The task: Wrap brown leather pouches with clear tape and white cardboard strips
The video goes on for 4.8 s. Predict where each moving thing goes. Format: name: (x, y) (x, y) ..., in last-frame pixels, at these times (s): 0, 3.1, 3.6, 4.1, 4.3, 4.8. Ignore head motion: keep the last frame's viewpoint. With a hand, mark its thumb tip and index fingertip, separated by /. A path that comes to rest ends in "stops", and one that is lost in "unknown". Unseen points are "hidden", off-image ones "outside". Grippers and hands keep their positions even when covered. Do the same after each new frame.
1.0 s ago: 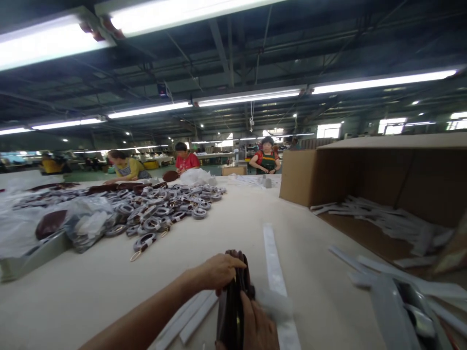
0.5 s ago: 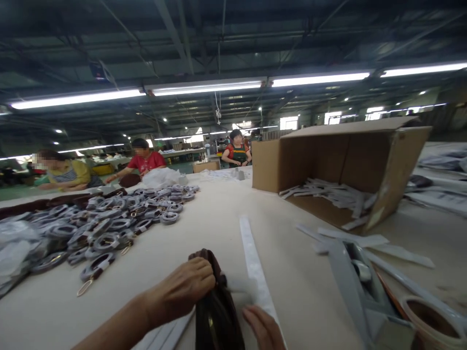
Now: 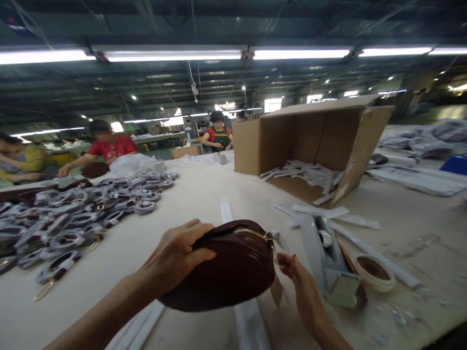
brown leather pouch: (219, 266) (239, 268) (228, 277) (228, 277) (239, 272) (234, 271)
narrow white strip: (136, 322) (136, 322) (153, 295) (239, 244) (253, 251) (238, 253)
left hand: (211, 250)/(217, 238) (236, 267)/(235, 252) (131, 316)/(136, 307) (209, 254)/(218, 253) (224, 254)/(231, 257) (221, 255)/(228, 255)

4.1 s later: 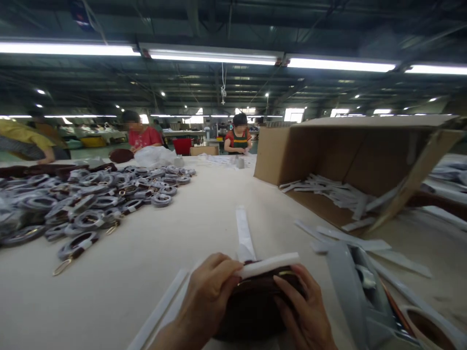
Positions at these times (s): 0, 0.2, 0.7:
brown leather pouch: (255, 304) (267, 300) (262, 298)
narrow white strip: (266, 264) (283, 274) (267, 269)
left hand: (238, 272)/(247, 273) (251, 274)/(258, 278) (248, 275)/(254, 275)
right hand: (284, 298)/(276, 280) (291, 302)/(283, 288) (283, 292)/(275, 269)

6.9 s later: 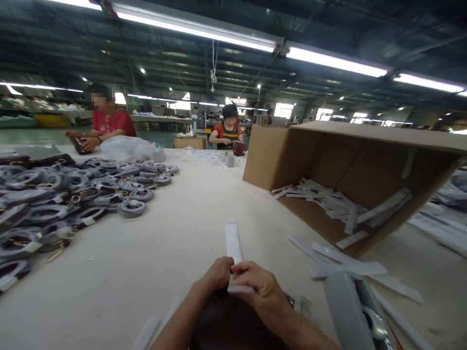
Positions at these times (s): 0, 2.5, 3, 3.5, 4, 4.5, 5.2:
clear wrapping band: (238, 279) hidden hidden (243, 317) (250, 319) (250, 326) (246, 320)
wide white cardboard strip: (401, 323) (401, 323) (379, 298) outside outside hidden hidden

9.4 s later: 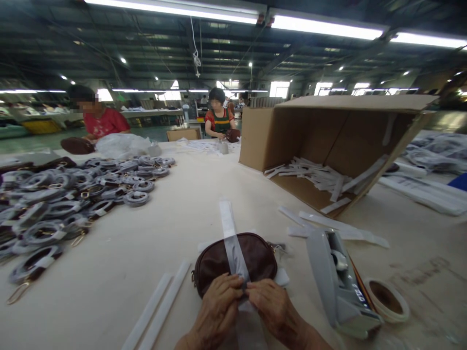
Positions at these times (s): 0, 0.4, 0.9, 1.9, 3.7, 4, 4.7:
clear wrapping band: (237, 266) (236, 266) (237, 266) (235, 257) (237, 267) (238, 265) (233, 263)
left hand: (233, 300)/(244, 296) (242, 297)/(247, 295) (239, 304)/(246, 297) (239, 299)/(244, 286) (242, 297)/(244, 286) (238, 297)/(245, 287) (237, 294)/(244, 286)
right hand: (255, 301)/(245, 301) (257, 305)/(246, 305) (254, 293)/(247, 301) (241, 263)/(240, 268) unknown

